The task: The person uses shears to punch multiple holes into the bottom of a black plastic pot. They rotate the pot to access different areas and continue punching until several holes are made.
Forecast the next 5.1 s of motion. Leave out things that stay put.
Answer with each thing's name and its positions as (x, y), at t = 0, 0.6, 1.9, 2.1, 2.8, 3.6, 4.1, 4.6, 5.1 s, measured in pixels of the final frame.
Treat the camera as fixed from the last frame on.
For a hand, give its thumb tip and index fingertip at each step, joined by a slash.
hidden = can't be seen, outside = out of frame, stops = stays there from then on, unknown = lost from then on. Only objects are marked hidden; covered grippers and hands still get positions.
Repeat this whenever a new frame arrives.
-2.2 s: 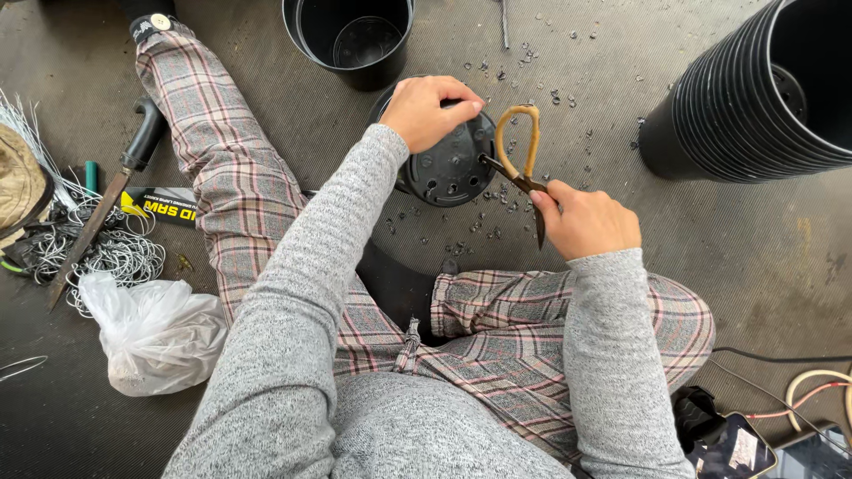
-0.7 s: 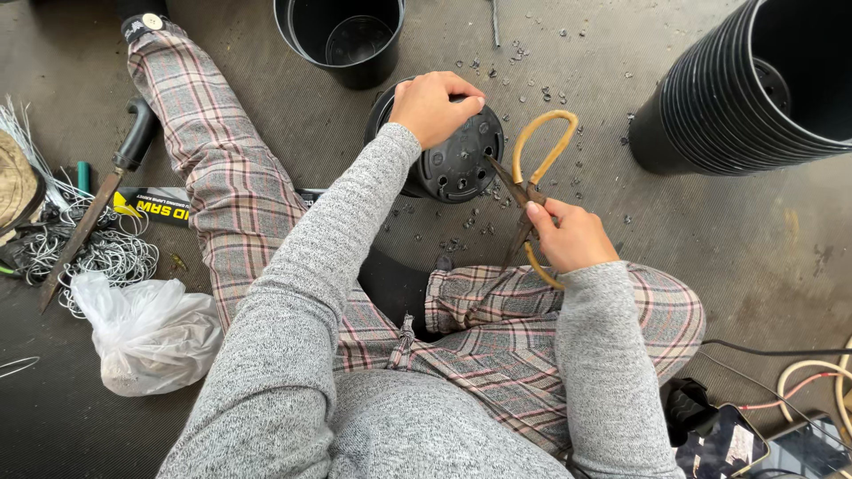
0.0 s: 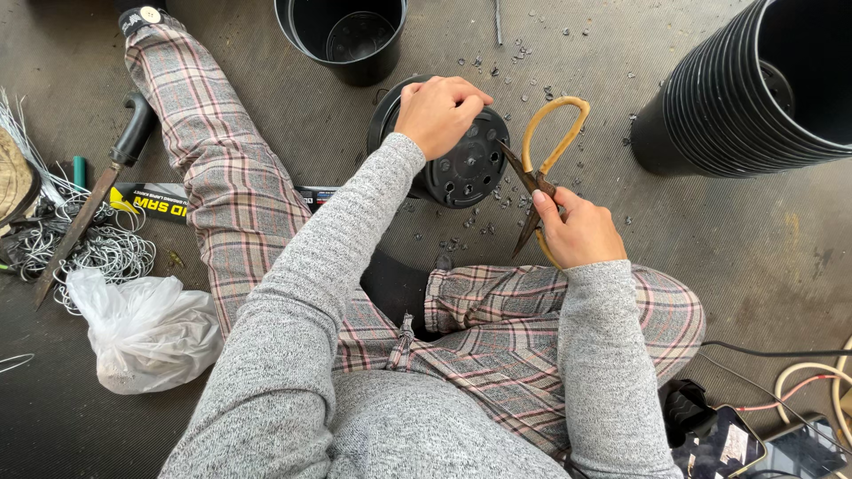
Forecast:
black plastic pot: (446, 144) (449, 144) (440, 161) (465, 122) (466, 132) (468, 127) (463, 116) (467, 123) (470, 127)
shears with tan loop handles: (538, 185) (540, 186) (497, 177) (489, 168) (488, 198) (492, 201) (507, 191) (514, 201) (518, 204)
left hand: (475, 97)/(486, 106) (480, 105)/(491, 113) (450, 125)/(453, 111) (460, 66)/(460, 44) (490, 74)/(489, 81) (485, 77)/(483, 76) (469, 50)/(467, 64) (474, 51)/(471, 66) (481, 65)/(476, 72)
right hand: (539, 193)/(544, 204) (541, 194)/(545, 210) (495, 168)/(492, 194) (495, 185)/(511, 192) (484, 193)/(475, 214) (500, 191)/(492, 219) (505, 196)/(506, 227) (515, 208)/(522, 231) (520, 217)/(537, 240)

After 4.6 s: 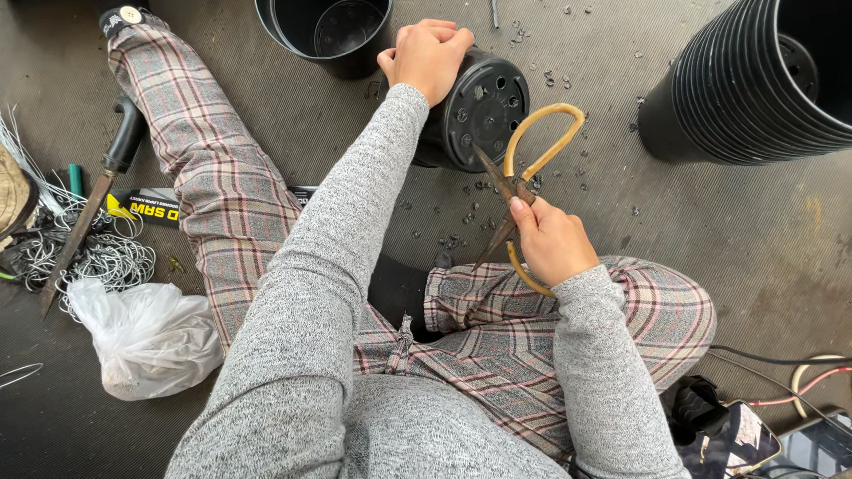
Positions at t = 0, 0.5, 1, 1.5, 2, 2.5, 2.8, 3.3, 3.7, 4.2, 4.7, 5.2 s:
black plastic pot: (466, 112) (469, 116) (466, 116) (467, 117) (465, 118) (470, 124) (474, 125) (459, 112) (446, 93) (448, 103) (435, 110) (430, 98)
shears with tan loop handles: (516, 193) (520, 197) (522, 197) (522, 197) (522, 198) (523, 200) (511, 187) (490, 195) (524, 152) (517, 170) (499, 186) (504, 181)
left hand: (470, 36)/(468, 51) (478, 50)/(474, 58) (470, 48)/(469, 57) (471, 50)/(470, 56) (466, 51)/(467, 59) (475, 59)/(475, 63) (496, 67)/(490, 65) (451, 52)/(448, 47) (377, 91)/(330, 68) (494, 76)/(484, 59) (453, 92)/(443, 69) (438, 55)/(436, 40)
right hand: (517, 201)/(525, 223) (522, 210)/(541, 232) (527, 207)/(540, 222) (527, 208)/(538, 222) (527, 209)/(542, 230) (525, 215)/(545, 230) (511, 206)/(534, 218) (494, 185)/(487, 212) (530, 171)/(546, 176) (515, 172)/(525, 188) (506, 170)/(496, 199) (508, 182)/(498, 216)

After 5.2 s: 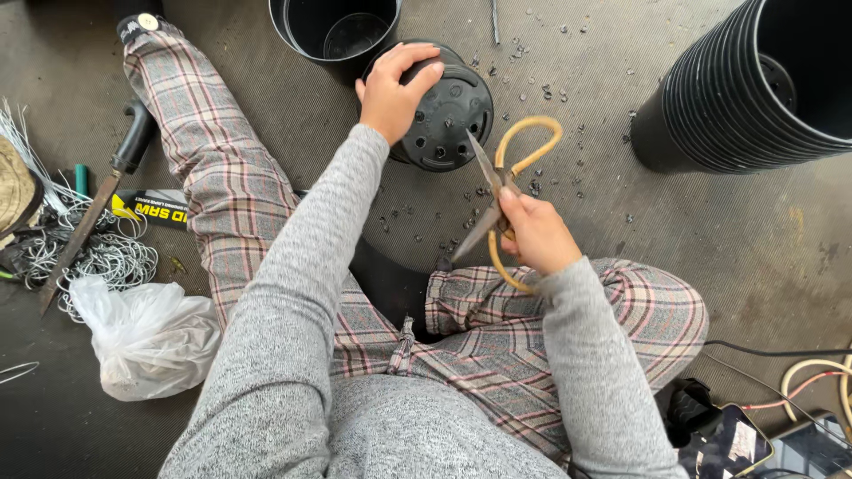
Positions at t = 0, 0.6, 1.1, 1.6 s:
black plastic pot: (433, 109) (442, 111) (451, 118) (450, 117)
shears with tan loop handles: (503, 189) (522, 185) stops
left hand: (441, 69)/(440, 55) (468, 80)/(467, 65) (490, 108)/(488, 88) (484, 99)/(482, 82)
right hand: (507, 190)/(497, 223) (525, 195)/(538, 209) (535, 198)/(549, 207) (522, 194)/(537, 211)

